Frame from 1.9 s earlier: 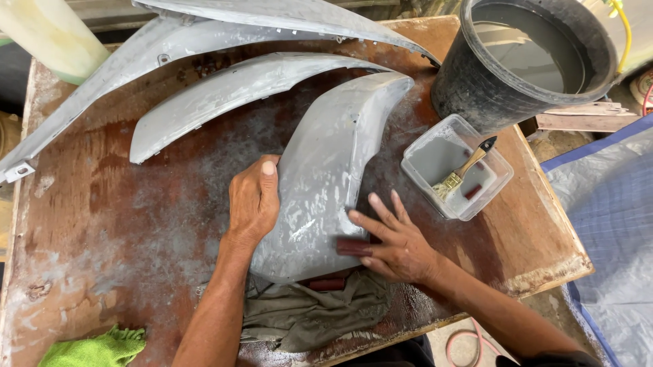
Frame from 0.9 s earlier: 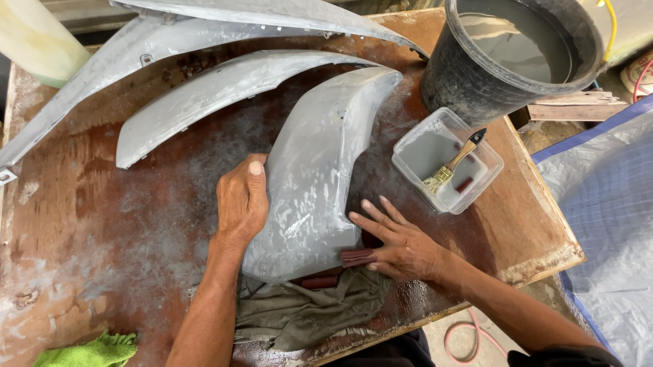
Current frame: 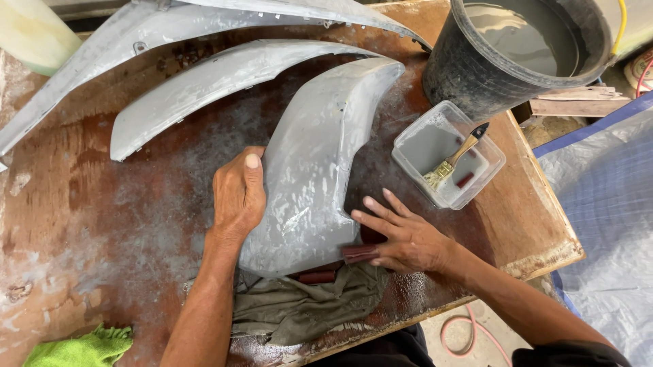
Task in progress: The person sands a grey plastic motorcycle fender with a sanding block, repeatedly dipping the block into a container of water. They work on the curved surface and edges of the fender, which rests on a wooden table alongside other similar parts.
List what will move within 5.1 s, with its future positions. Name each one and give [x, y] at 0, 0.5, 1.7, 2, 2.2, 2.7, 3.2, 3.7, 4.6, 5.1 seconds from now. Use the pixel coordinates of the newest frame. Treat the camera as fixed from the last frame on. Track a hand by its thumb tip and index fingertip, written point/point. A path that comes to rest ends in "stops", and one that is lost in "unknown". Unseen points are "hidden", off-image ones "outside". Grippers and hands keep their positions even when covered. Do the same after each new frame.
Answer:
dark red sanding block: [360, 253] [350, 259] [345, 261] [354, 227] [355, 250] [356, 231] [352, 214] [355, 213] [380, 217] [349, 194]
right hand: [375, 261]/[356, 252] [358, 264]/[364, 256] [351, 269]/[356, 262] [363, 240]/[360, 231] [368, 261]/[362, 253] [367, 242]/[360, 237] [363, 226]/[349, 218] [366, 225]/[350, 216] [394, 227]/[369, 217] [355, 207]/[342, 197]

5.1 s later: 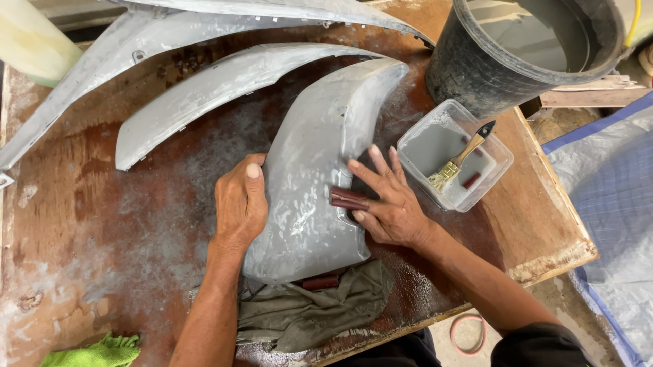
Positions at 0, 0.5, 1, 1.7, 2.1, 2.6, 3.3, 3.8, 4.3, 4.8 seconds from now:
grey plastic motorcycle fender: [307, 172] [309, 175] [314, 179] [311, 185] [312, 186] [315, 185] [308, 190] stops
dark red sanding block: [348, 199] [348, 162] [354, 130] [319, 147] [323, 123] [350, 83] [296, 153] [290, 159] [308, 118] [322, 136]
left hand: [248, 168]/[268, 160] [250, 167]/[270, 156] [253, 168]/[273, 156] [251, 173]/[274, 161] [252, 173]/[274, 162] [255, 172]/[276, 161] [236, 176]/[281, 167] [239, 178]/[252, 141] [241, 179]/[256, 142] [242, 179]/[263, 146]
right hand: [355, 212]/[341, 202] [353, 174]/[337, 161] [357, 144]/[343, 130] [318, 162]/[321, 162] [325, 140]/[332, 144] [350, 96]/[354, 115] [296, 168]/[298, 163] [287, 176]/[292, 170] [310, 130]/[321, 139] [324, 150]/[329, 153]

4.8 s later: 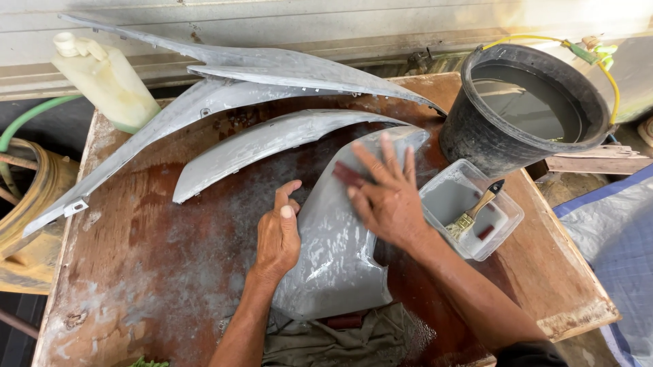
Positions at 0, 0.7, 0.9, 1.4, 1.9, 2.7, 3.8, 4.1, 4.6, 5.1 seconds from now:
grey plastic motorcycle fender: [336, 223] [336, 224] [338, 223] [340, 219] [341, 220] [348, 220] [350, 212] stops
dark red sanding block: [349, 176] [327, 223] [357, 172] [373, 176] [378, 172] [365, 223] [376, 224] [378, 213] [380, 205] [387, 190]
left hand: [283, 208]/[300, 183] [285, 210]/[299, 184] [286, 208]/[299, 184] [288, 207]/[301, 184] [285, 207]/[299, 183] [319, 207]/[314, 186] [348, 213]/[347, 184] stops
right hand: [351, 187]/[355, 191] [330, 234]/[338, 235] [362, 183]/[358, 182] [365, 230]/[363, 227] [384, 183]/[376, 183] [370, 236]/[364, 232] [376, 235]/[368, 226] [378, 223]/[370, 213] [380, 214]/[371, 207] [386, 197]/[379, 192]

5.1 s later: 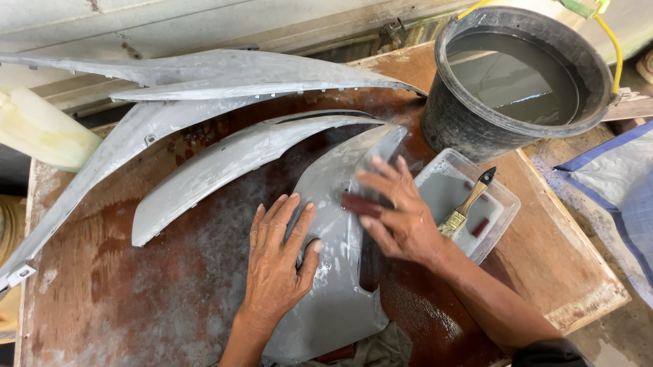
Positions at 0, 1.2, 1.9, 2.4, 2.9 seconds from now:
dark red sanding block: [361, 206] [353, 220] [349, 230] [353, 215] [359, 200]
left hand: [318, 243]/[313, 209] [319, 245]/[312, 211] [319, 244]/[312, 211] [318, 244]/[311, 212] [311, 239]/[284, 199]
right hand: [361, 215]/[353, 209] [355, 233]/[342, 225] [353, 244]/[340, 237] [352, 224]/[341, 215] [357, 215]/[348, 203]

